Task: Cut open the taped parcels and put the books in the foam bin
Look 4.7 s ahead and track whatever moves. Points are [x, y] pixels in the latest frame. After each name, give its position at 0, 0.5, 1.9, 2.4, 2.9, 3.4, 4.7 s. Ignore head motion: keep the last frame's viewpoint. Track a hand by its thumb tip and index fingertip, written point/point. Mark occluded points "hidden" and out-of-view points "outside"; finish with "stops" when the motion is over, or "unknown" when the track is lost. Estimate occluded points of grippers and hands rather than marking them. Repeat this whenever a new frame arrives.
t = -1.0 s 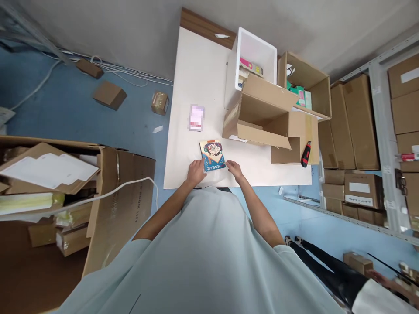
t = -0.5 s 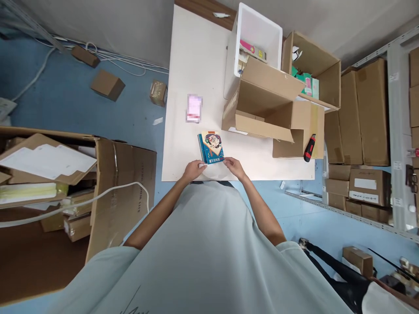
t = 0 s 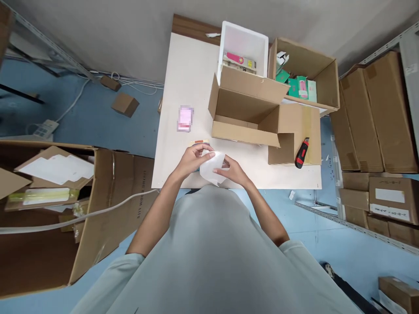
blue picture book: [202, 145] [202, 145] [201, 155] [197, 154] [198, 153] [205, 164] [203, 165]
white translucent wrapping bag: [213, 167] [250, 148] [249, 123] stops
left hand: [216, 153]/[213, 153] [255, 138]/[244, 138] [194, 164]/[190, 161] unknown
right hand: [212, 170]/[212, 156] [251, 155]/[262, 138] [213, 165]/[212, 163] [202, 159]/[208, 162] [213, 152]/[211, 150] [226, 157]/[220, 158] [208, 159]/[214, 143]

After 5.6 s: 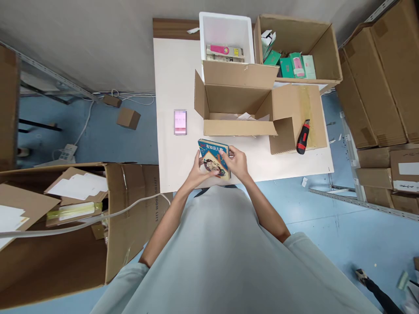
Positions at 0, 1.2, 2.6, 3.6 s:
blue picture book: [214, 160] [234, 139] [224, 71] [224, 71]
open cardboard box with flaps: [237, 103] [237, 103] [237, 103] [235, 116]
left hand: [218, 172]/[203, 150] [217, 146]/[211, 127] [204, 25]/[192, 12] [193, 116]/[192, 125]
right hand: [217, 150]/[220, 152] [250, 124]/[243, 124] [278, 67]/[275, 68] [283, 130]/[277, 140]

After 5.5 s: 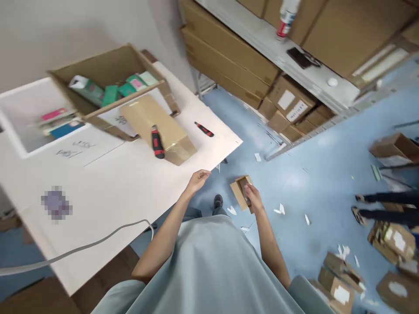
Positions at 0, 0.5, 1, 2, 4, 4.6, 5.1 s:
taped cardboard parcel: [159, 129] [159, 129] [159, 129] [152, 126] [87, 202] [115, 191] [103, 192]
red and black utility knife: [157, 142] [156, 143] [161, 141] [170, 129] [158, 168] [138, 182] [138, 182]
left hand: [212, 174]/[210, 175] [155, 185]/[157, 187] [119, 182]/[122, 186] [159, 149]/[154, 150] [32, 238]/[50, 228] [97, 233]/[96, 222] [73, 234]/[74, 225]

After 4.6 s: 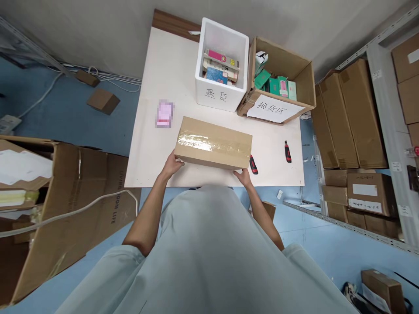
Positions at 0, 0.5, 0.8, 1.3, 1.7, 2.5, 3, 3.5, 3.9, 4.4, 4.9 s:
taped cardboard parcel: [213, 144] [216, 142] [213, 148] [212, 149] [212, 143] [212, 157] [213, 154] [215, 144] [214, 145] [238, 142] [228, 141]
left hand: [184, 163]/[185, 153] [184, 155]/[183, 146] [184, 152]/[184, 154] [187, 173]/[185, 168] [178, 150]/[179, 144] [185, 164]/[183, 156] [185, 172]/[184, 163] [188, 147]/[188, 148] [187, 155]/[182, 152] [241, 170]/[240, 157] [212, 153]/[203, 149]
right hand: [233, 169]/[235, 162] [239, 164]/[237, 162] [238, 157]/[236, 155] [240, 172]/[235, 170] [246, 153]/[244, 150] [251, 161]/[245, 163] [237, 175]/[237, 172] [240, 152]/[237, 154] [241, 158]/[238, 157] unknown

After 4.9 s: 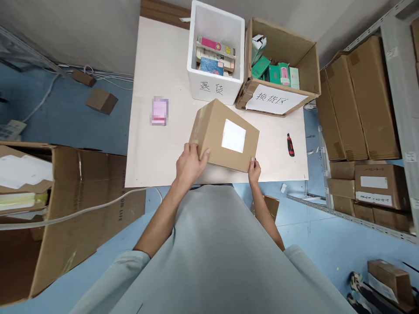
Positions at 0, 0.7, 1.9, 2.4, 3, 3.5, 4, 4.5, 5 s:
taped cardboard parcel: [225, 137] [190, 127] [219, 140] [216, 143] [217, 140] [224, 139] [222, 142] [217, 141] [215, 140]
red and black utility knife: [253, 158] [253, 158] hidden hidden hidden [275, 145] [210, 144] [203, 142] [201, 141]
left hand: [208, 150]/[199, 146] [153, 150]/[152, 151] [183, 142]/[181, 139] [184, 148]/[179, 143] [188, 142]/[178, 129] [207, 149]/[193, 126] [202, 150]/[199, 136] stops
right hand: [252, 158]/[247, 160] [174, 165]/[185, 139] [251, 148]/[257, 138] [250, 151]/[254, 143] [252, 160]/[253, 156] [274, 145]/[272, 146] [211, 147]/[207, 142] [209, 145]/[203, 139] [213, 144]/[200, 137]

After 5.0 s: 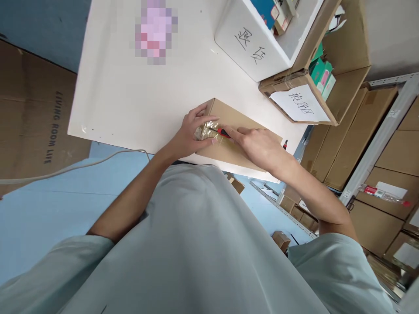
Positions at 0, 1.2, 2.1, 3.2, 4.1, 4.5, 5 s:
taped cardboard parcel: [237, 135] [237, 137] [235, 139] [224, 132] [254, 145] [260, 146] [259, 147]
red and black utility knife: [224, 133] [274, 154] [275, 155] [257, 149] [292, 153] [273, 164] [241, 166]
left hand: [219, 143]/[217, 120] [220, 135]/[209, 115] [232, 129]/[223, 104] [214, 118]/[195, 87] [222, 135]/[221, 120] [244, 130]/[248, 116] [242, 131]/[248, 122]
right hand: [235, 141]/[221, 123] [289, 163]/[274, 150] [282, 165]/[273, 150] [258, 150]/[252, 147] [294, 157]/[292, 149] [269, 171]/[271, 155] [240, 174]/[244, 153]

